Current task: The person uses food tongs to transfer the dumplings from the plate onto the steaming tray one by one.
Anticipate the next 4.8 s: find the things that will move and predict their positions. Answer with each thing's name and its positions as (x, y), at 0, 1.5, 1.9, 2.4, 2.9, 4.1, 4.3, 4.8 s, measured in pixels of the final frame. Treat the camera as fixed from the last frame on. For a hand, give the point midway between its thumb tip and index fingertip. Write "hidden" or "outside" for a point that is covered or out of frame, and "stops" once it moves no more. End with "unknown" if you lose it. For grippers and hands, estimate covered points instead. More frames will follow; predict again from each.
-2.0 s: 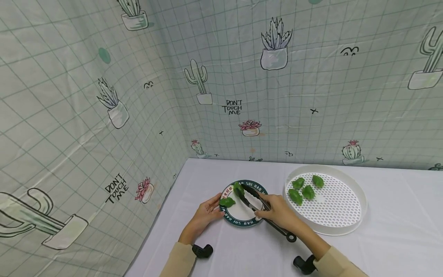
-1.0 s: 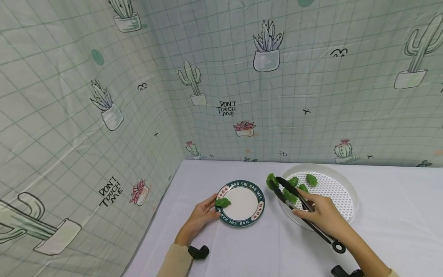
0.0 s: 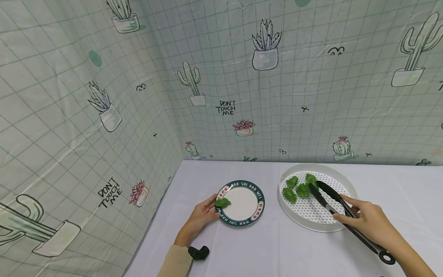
black and steel food tongs: (349, 219) (343, 212) (309, 211) (272, 213) (261, 211) (257, 211) (258, 210) (268, 210)
green dumpling: (311, 185) (318, 191) stops
green dumpling: (222, 203) (222, 203) (222, 203) (222, 203) (222, 203) (224, 201) (225, 200) (233, 199)
right hand: (337, 205) (328, 199) (294, 200) (261, 205) (251, 205) (248, 205) (249, 204) (258, 204)

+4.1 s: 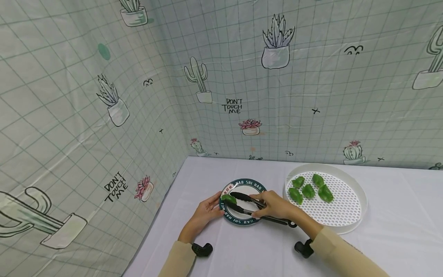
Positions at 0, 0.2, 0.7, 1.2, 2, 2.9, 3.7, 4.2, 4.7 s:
black and steel food tongs: (262, 211) (262, 210) (272, 211) (295, 217) (348, 226) (370, 225) (368, 221) (362, 217) (342, 211)
green dumpling: (228, 199) (229, 198) (237, 198) (252, 202) (290, 208) (314, 208) stops
right hand: (252, 204) (253, 204) (262, 204) (282, 209) (329, 217) (350, 216) (348, 213) (344, 205) (330, 199)

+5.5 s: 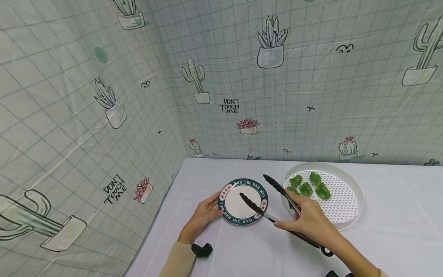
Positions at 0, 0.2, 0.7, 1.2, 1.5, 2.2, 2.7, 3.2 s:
black and steel food tongs: (289, 218) (279, 220) (269, 222) (266, 222) (265, 223) (264, 224) stops
right hand: (280, 204) (271, 206) (262, 210) (261, 211) (261, 212) (260, 214) (264, 212) unknown

